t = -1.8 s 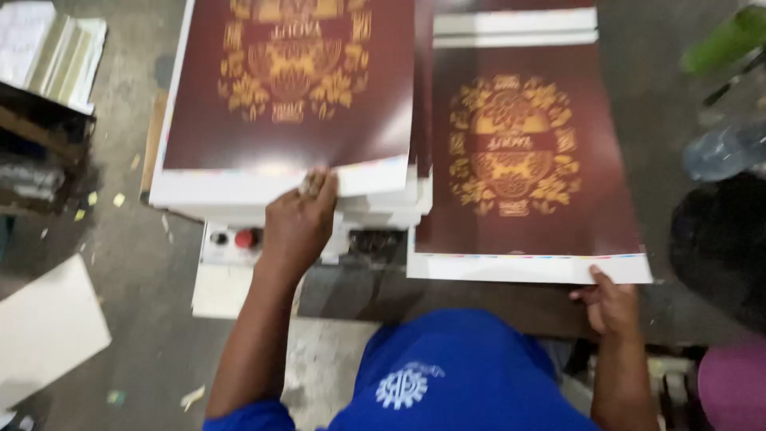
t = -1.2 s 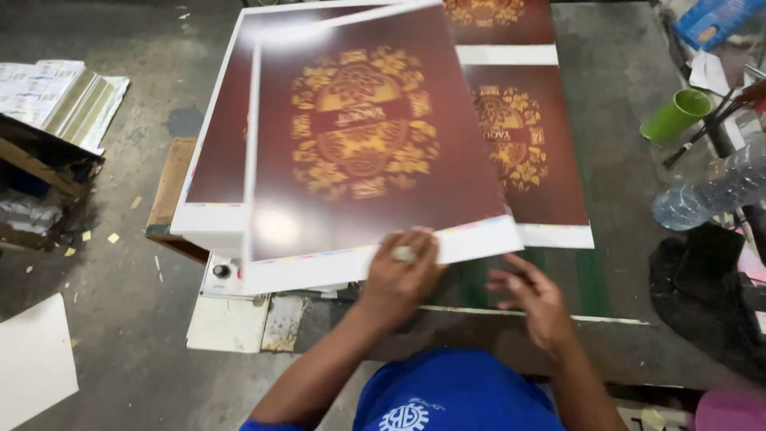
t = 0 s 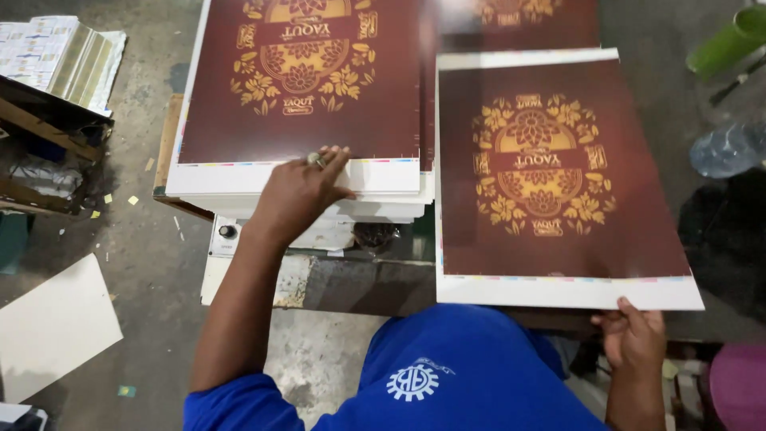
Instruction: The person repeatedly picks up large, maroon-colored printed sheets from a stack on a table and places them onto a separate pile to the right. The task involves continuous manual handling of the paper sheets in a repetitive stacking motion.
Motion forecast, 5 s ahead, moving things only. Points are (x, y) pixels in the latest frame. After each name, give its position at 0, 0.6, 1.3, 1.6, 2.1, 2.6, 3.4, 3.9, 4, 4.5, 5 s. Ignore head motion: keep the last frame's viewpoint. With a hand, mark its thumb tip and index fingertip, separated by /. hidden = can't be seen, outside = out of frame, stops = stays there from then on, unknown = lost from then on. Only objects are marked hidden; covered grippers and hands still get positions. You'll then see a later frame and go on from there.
maroon printed sheet: (539, 165) (511, 128) (562, 47) (562, 47) (562, 47) hidden hidden hidden hidden hidden hidden
maroon printed sheet: (305, 42) (302, 45) (436, 105) (537, 117) (538, 175) (513, 140) (545, 72) hidden hidden hidden hidden
maroon printed sheet: hidden hidden (256, 71) (256, 71) (306, 42) (295, 43) (395, 99) (520, 92) (547, 98) (543, 169) (512, 139)
left hand: (352, 193)/(343, 151) (311, 160)/(312, 149) (434, 236)/(438, 208) (367, 208)/(340, 157) (323, 153)/(323, 143) (338, 190)/(337, 170) (497, 272)/(489, 241) (393, 228)/(350, 180) (395, 221)/(355, 172) (352, 173)/(338, 163) (364, 217)/(349, 192)
right hand: (622, 299)/(627, 290) (582, 249)/(582, 242) (569, 250)/(566, 240) (637, 279)/(639, 271) (624, 311)/(632, 298) (591, 260)/(596, 248) (505, 244)/(495, 228) (622, 255)/(633, 234) (632, 267)/(638, 262) (628, 301)/(633, 291) (576, 248)/(576, 237)

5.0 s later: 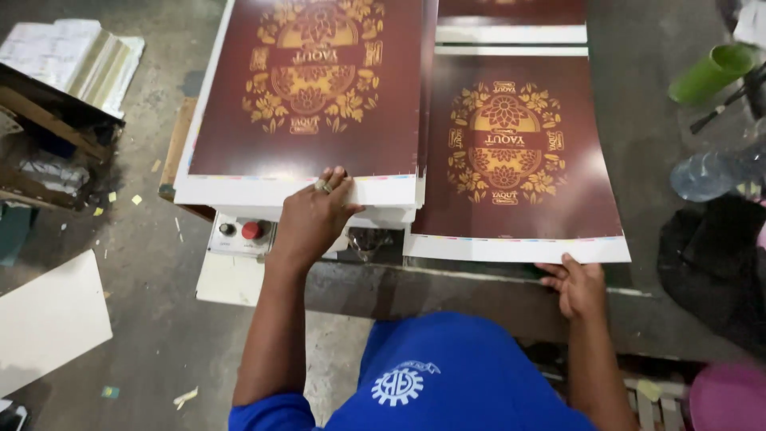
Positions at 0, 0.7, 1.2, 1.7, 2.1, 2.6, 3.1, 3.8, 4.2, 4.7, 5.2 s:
maroon printed sheet: (505, 144) (528, 84) (528, 84) (528, 84) hidden hidden hidden hidden hidden hidden hidden
maroon printed sheet: (316, 60) (371, 106) (487, 115) (527, 175) (519, 157) (496, 104) outside outside outside hidden hidden
maroon printed sheet: hidden (234, 86) (234, 86) (307, 67) (311, 72) (309, 66) (307, 59) (554, 129) (521, 166) (506, 113) (547, 60)
maroon printed sheet: hidden hidden hidden hidden hidden hidden hidden (322, 65) (322, 61) (316, 72) (412, 81)
left hand: (358, 206)/(345, 182) (475, 247)/(467, 223) (383, 207)/(369, 177) (357, 200)/(342, 175) (362, 221)/(343, 189) (346, 221)/(343, 189) (328, 189)/(335, 168) (382, 224)/(351, 167) (346, 192)/(342, 166) (323, 191)/(325, 168) (497, 250)/(486, 200)
right hand: (565, 254)/(566, 244) (490, 262)/(482, 235) (596, 265)/(601, 256) (615, 308)/(619, 298) (598, 293)/(608, 279) (560, 218)/(568, 205) (537, 217)/(537, 203) (633, 291)/(637, 288) (592, 295)/(598, 284) (569, 219)/(562, 215) (508, 237)/(502, 211)

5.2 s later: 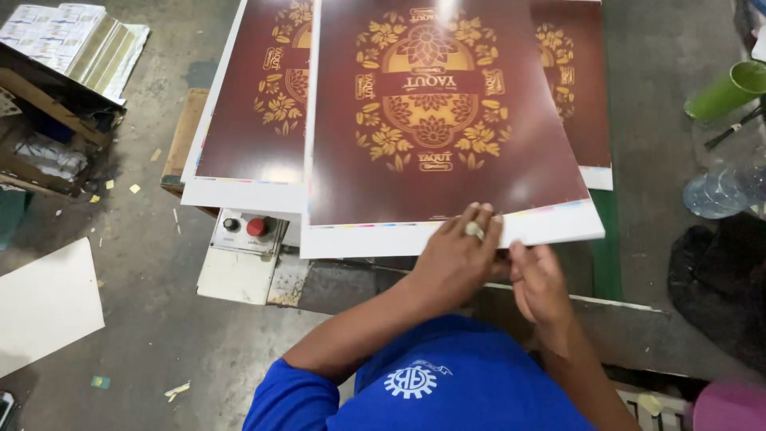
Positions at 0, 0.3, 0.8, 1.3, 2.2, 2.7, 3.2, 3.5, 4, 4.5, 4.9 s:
maroon printed sheet: (429, 91) (493, 116) (554, 178) (525, 166) (525, 16) (525, 16) (525, 16) hidden hidden hidden hidden
maroon printed sheet: (273, 74) (273, 74) (333, 56) (337, 62) (423, 112) (551, 165) (535, 169) (524, 161) (527, 23) stops
maroon printed sheet: hidden hidden hidden hidden (265, 91) (265, 91) (310, 51) (323, 63) (318, 46) (451, 118) (546, 160)
maroon printed sheet: hidden hidden hidden hidden hidden hidden hidden hidden hidden (289, 76) (309, 63)
left hand: (505, 266)/(497, 215) (422, 236)/(416, 204) (346, 182)/(345, 160) (354, 215)/(355, 184) (489, 290)/(483, 242) (355, 234)/(344, 188) (346, 208)/(339, 169) (342, 197)/(343, 181) (348, 191)/(356, 168) (432, 249)/(429, 218) (347, 200)/(333, 167)
right hand: (516, 252)/(510, 225) (596, 275)/(598, 266) (627, 329)/(635, 317) (583, 290)/(592, 277) (527, 254)/(524, 237) (633, 328)/(637, 320) (600, 314)/(609, 301) (573, 296)/(585, 283) (553, 264)/(559, 248) (567, 267)/(566, 255) (616, 315)/(617, 302)

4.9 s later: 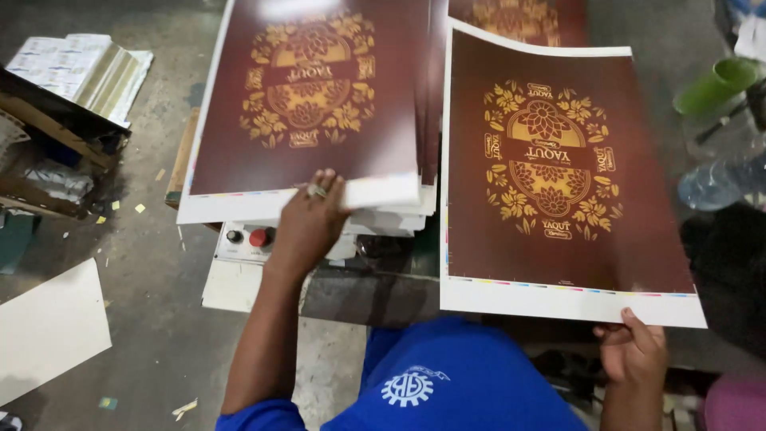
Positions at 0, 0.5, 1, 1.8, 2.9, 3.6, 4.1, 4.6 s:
maroon printed sheet: (546, 160) (527, 184) (517, 141) (554, 53) (554, 53) hidden hidden hidden
maroon printed sheet: (309, 79) (305, 79) (308, 80) (408, 96) (546, 174) (525, 75) (525, 75) hidden
maroon printed sheet: hidden hidden hidden (262, 96) (303, 84) (305, 94) (423, 99) (561, 147)
left hand: (351, 210)/(336, 179) (357, 214)/(340, 186) (344, 202)/(344, 179) (478, 277)/(476, 234) (345, 207)/(346, 188) (345, 213)/(345, 193) (484, 284)/(476, 243) (376, 214)/(351, 172)
right hand: (627, 311)/(627, 298) (595, 318)/(597, 309) (580, 250)/(582, 244) (504, 255)/(497, 241) (600, 320)/(611, 309) (562, 258)/(567, 245) (523, 253)/(521, 243) (644, 314)/(652, 301)

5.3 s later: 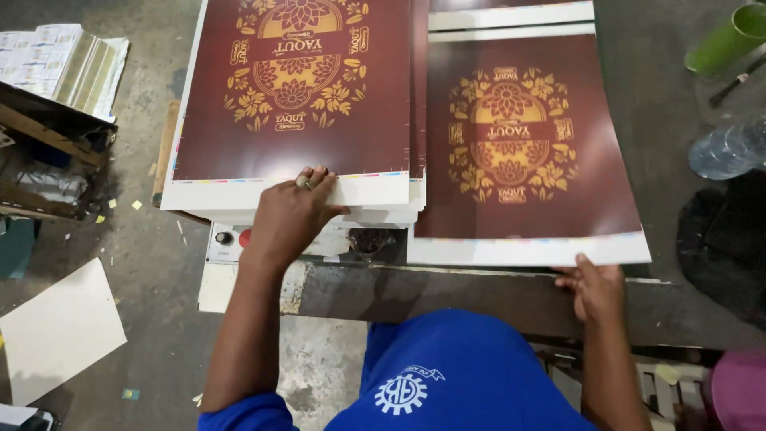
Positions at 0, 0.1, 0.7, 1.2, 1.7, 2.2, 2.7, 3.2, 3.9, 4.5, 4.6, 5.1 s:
maroon printed sheet: (507, 136) (510, 126) (507, 65) (507, 65) hidden hidden hidden hidden hidden hidden hidden hidden
maroon printed sheet: (297, 53) (299, 54) (321, 72) (400, 90) (566, 122) (511, 149) (526, 26) (526, 26) (526, 26) hidden hidden hidden
maroon printed sheet: hidden hidden hidden (240, 113) (325, 76) (305, 73) (310, 84) (446, 99) (530, 172) (509, 135) (506, 127) (569, 94)
maroon printed sheet: hidden hidden hidden hidden hidden hidden hidden (275, 59) (307, 55) (319, 81) (318, 85) (421, 100)
left hand: (343, 208)/(328, 173) (338, 203)/(328, 177) (392, 224)/(384, 201) (449, 230)/(460, 197) (359, 236)/(361, 199) (320, 216)/(325, 191) (316, 223)/(329, 200) (421, 237)/(416, 205) (346, 207)/(340, 179) (351, 216)/(352, 201) (351, 220)/(352, 202) (496, 287)/(493, 257)
right hand: (580, 255)/(583, 243) (580, 244)/(581, 232) (504, 256)/(493, 235) (489, 251)/(487, 198) (664, 300)/(668, 291) (592, 279)/(601, 263) (565, 225)/(559, 225) (573, 242)/(575, 227) (612, 303)/(620, 288) (577, 245)/(578, 237) (579, 249)/(573, 244) (518, 251)/(517, 233)

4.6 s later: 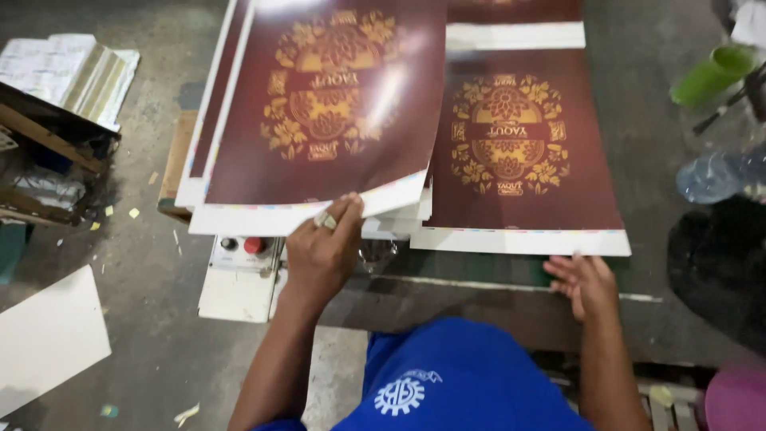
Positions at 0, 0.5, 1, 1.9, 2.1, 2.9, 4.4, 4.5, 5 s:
maroon printed sheet: (507, 134) (569, 99) (569, 99) hidden hidden hidden hidden hidden hidden
maroon printed sheet: (333, 84) (429, 102) (532, 151) (511, 162) (507, 140) (550, 75) hidden hidden hidden
maroon printed sheet: hidden (281, 77) (281, 77) (332, 80) (327, 87) (427, 129) (505, 131) (509, 124) (561, 88)
maroon printed sheet: hidden hidden hidden hidden hidden (273, 74) (308, 83) (310, 87) (425, 104)
left hand: (358, 216)/(360, 198) (498, 285)/(495, 255) (366, 215)/(356, 172) (362, 209)/(364, 194) (366, 203)/(366, 188) (424, 243)/(418, 202) (363, 205)/(360, 189) (364, 207)/(361, 189) (505, 286)/(500, 243)
right hand: (578, 255)/(572, 250) (519, 253)/(518, 236) (635, 297)/(638, 283) (593, 286)/(598, 276) (591, 247)/(586, 244) (559, 260)/(562, 239) (581, 233)/(582, 228) (586, 238)/(588, 228) (526, 248)/(519, 232)

